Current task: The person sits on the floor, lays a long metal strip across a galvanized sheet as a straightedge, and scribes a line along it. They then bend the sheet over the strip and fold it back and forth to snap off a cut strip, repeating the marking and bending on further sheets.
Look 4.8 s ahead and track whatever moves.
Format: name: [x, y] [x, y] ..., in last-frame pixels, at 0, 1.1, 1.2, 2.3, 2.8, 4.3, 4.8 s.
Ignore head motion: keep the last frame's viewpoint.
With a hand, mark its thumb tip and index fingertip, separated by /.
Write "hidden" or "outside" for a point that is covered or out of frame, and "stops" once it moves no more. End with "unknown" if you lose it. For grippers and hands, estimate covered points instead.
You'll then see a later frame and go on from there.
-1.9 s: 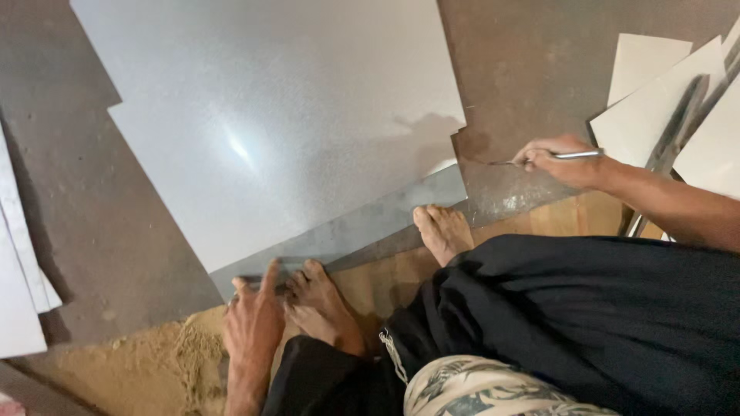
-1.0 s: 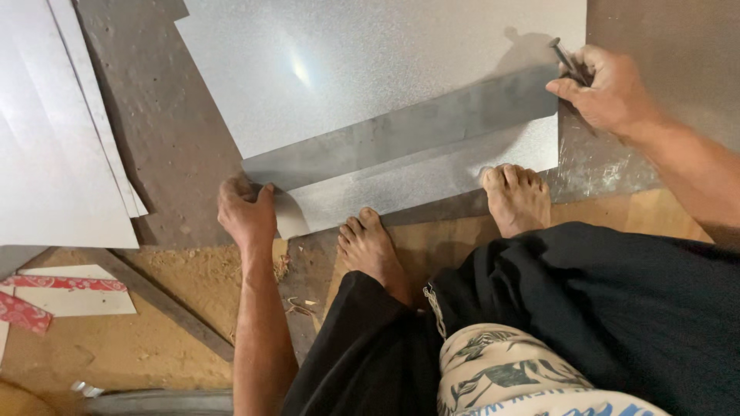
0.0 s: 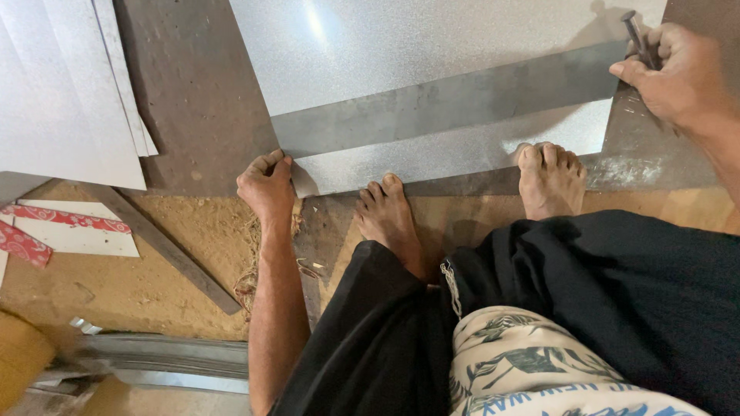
long grey metal strip: [449, 102] [418, 111] [413, 113] [423, 107] [426, 85] [427, 105] [428, 96]
pointed steel scriber: [645, 55] [630, 53] [627, 50] [644, 63] [625, 43] outside [659, 125]
galvanized metal sheet: [437, 55] [437, 55] [437, 55] [437, 55] [437, 55] [437, 55] [411, 56]
left hand: [284, 157]/[277, 151] [286, 162]/[279, 158] [284, 163]/[277, 159] [291, 151]/[289, 141] [338, 138]/[365, 96] [337, 153]/[365, 109] [293, 162]/[273, 162]
right hand: [616, 66]/[634, 66] [598, 74]/[628, 44] [597, 74]/[626, 46] [605, 70]/[612, 57] [619, 63]/[612, 37] outside/[719, 64] [627, 78]/[609, 70]

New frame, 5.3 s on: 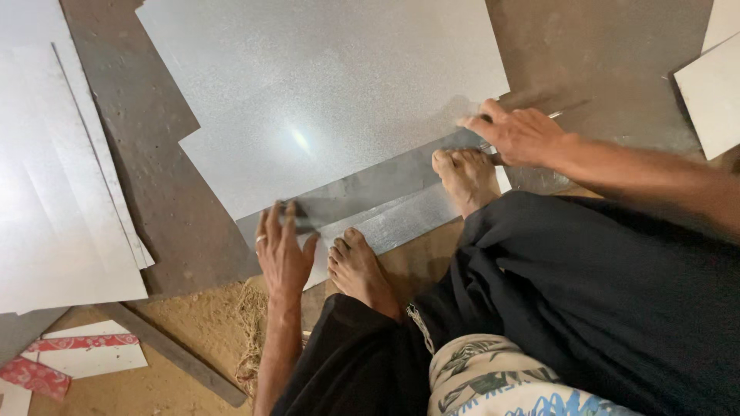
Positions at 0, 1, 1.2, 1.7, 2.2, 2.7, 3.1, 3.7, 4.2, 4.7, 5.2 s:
long grey metal strip: [370, 187] [297, 147] [205, 174] [279, 167] [359, 155] [360, 163] [361, 162] [346, 172] [345, 176] [346, 174] [349, 168]
pointed steel scriber: [526, 127] [427, 83] [442, 108] [452, 92] [506, 97] [511, 107] [491, 82] [480, 81] [476, 80] [474, 78] [408, 71]
left hand: [317, 239]/[288, 207] [286, 175]/[277, 155] [136, 199]/[149, 198] [176, 233]/[170, 227] [246, 241]/[239, 237] [249, 242]/[248, 242] [253, 241]/[250, 240] [256, 246]/[251, 246] [255, 247]/[249, 247] [256, 247]/[250, 244] [261, 222]/[262, 214]
right hand: [501, 141]/[470, 121] [406, 26]/[390, 90] [374, 105]/[382, 103] [432, 116]/[454, 115] [474, 101]/[480, 90] [477, 105]/[492, 99] [476, 106]/[489, 91] [469, 108]/[484, 89] [472, 110]/[486, 94] [469, 110]/[484, 92] [383, 77]/[409, 86]

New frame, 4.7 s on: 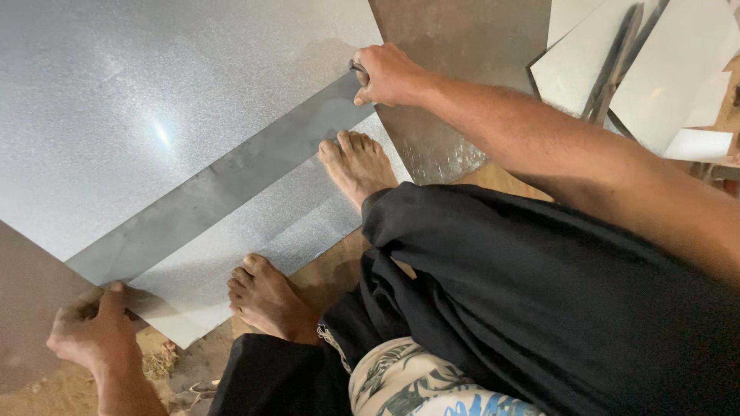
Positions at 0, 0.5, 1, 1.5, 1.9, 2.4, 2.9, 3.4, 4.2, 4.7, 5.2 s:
long grey metal strip: [225, 185] [228, 178] [218, 183] [224, 200] [226, 182] [251, 170] [205, 129] [217, 134] [198, 151] stops
pointed steel scriber: [358, 69] [281, 63] [92, 158] [78, 227] [395, 68] [374, 43] [384, 53] [397, 62] [356, 28] [346, 29] [345, 28]
left hand: [114, 294]/[102, 292] [112, 263]/[112, 252] [165, 251]/[160, 209] [170, 241]/[171, 218] [162, 260]/[165, 208] [155, 276]/[97, 241] [75, 244]/[20, 244] [57, 257]/[55, 256] [71, 267]/[65, 264] stops
right hand: [358, 103]/[370, 84] [249, 71]/[286, 81] [66, 175]/[100, 172] [58, 243]/[81, 246] [388, 62]/[379, 74] [374, 57]/[353, 52] [345, 45]/[349, 37] [356, 52]/[367, 50] [345, 57]/[356, 27] [343, 62]/[354, 34] [338, 60]/[351, 32]

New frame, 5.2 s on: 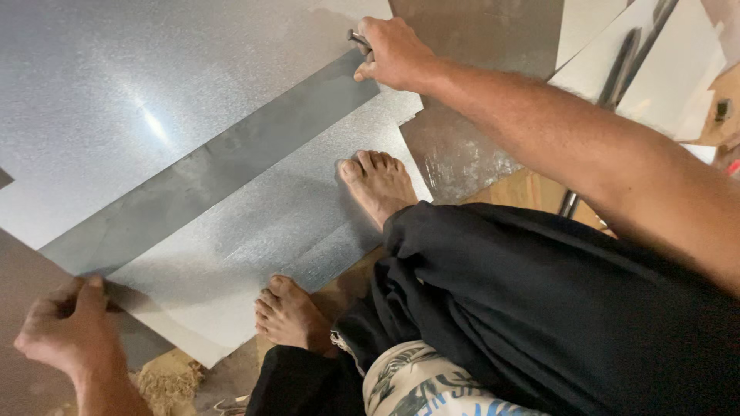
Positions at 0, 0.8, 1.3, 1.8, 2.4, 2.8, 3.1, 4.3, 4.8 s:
long grey metal strip: [220, 169] [241, 148] [237, 151] [223, 144] [243, 123] [229, 152] [227, 151] [468, 22] [431, 32]
pointed steel scriber: [363, 44] hidden hidden [315, 4] [30, 209] [303, 73] [432, 13] hidden hidden
galvanized metal sheet: [243, 206] [243, 206] [243, 206] [243, 206] [243, 206] [243, 206] [243, 206] outside outside
left hand: [89, 286]/[83, 286] [92, 278]/[77, 277] [159, 246]/[152, 195] [178, 219]/[183, 166] [174, 218]/[180, 177] [176, 237]/[180, 181] [168, 237]/[175, 176] outside/[41, 402] outside
right hand: [355, 75]/[368, 47] [354, 73]/[370, 69] [349, 75]/[370, 65] [289, 1]/outside outside/[32, 222] [304, 87]/[296, 94] [439, 7]/[425, 18] [378, 161]/[377, 152] [400, 164]/[405, 151]

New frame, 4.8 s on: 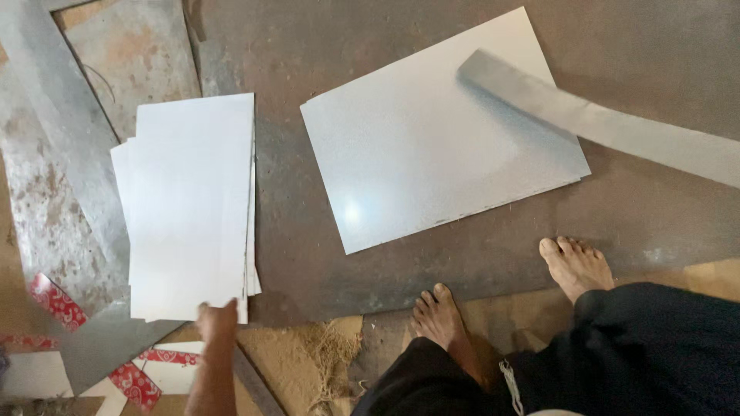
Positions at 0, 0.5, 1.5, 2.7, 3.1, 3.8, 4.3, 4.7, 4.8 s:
long grey metal strip: [607, 127] [478, 176] [477, 229] [465, 244] [473, 262] [478, 262] [478, 261] [471, 269] [470, 272]
pointed steel scriber: hidden [632, 195] [609, 177] [647, 194] [669, 224] [529, 196] [490, 206] [383, 257] [381, 263]
galvanized metal sheet: [191, 208] [181, 235] stops
galvanized metal sheet: [451, 156] [442, 152] [432, 180] [429, 185] [436, 197] [445, 204] stops
left hand: [238, 296]/[203, 304] [364, 265]/[348, 257] [359, 282]/[358, 281] [366, 304]/[351, 289] [371, 318]/[356, 304] [374, 318]/[356, 287] [372, 322]/[367, 298] [407, 306]/[412, 274] [410, 306]/[413, 277]
right hand: [568, 237]/[575, 227] [591, 168]/[599, 164] [589, 189]/[602, 170] [597, 224]/[581, 189] [601, 244]/[585, 208] [529, 206]/[551, 214] [477, 217]/[480, 216] [364, 263]/[388, 270] [363, 274]/[377, 277]

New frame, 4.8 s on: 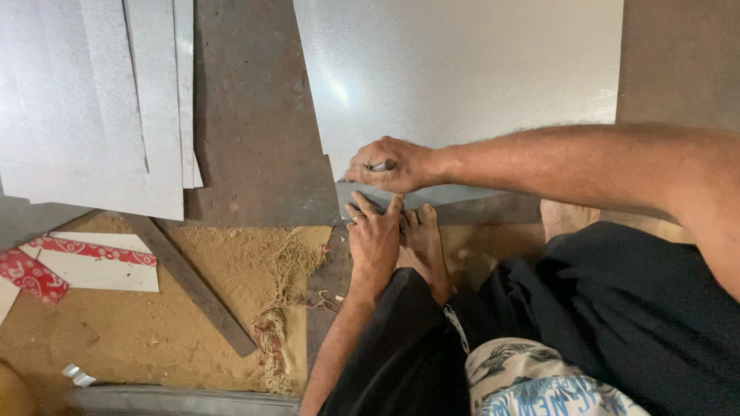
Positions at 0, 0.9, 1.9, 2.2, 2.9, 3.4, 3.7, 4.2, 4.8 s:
long grey metal strip: [460, 194] [449, 184] [458, 203] [456, 149] [465, 158] [448, 161] [441, 165] [443, 167] [452, 164]
pointed steel scriber: [368, 169] [711, 153] [639, 169] [612, 130] [619, 143] [604, 115] [597, 115] stops
left hand: [385, 220]/[395, 190] [366, 231]/[380, 195] [337, 234]/[322, 226] [311, 204]/[297, 186] [321, 201]/[314, 197] stops
right hand: [347, 179]/[358, 184] [703, 145]/[680, 145] [580, 184]/[588, 157] [572, 117]/[590, 115] [583, 129]/[604, 128] [578, 135]/[604, 115] [574, 136]/[599, 116] stops

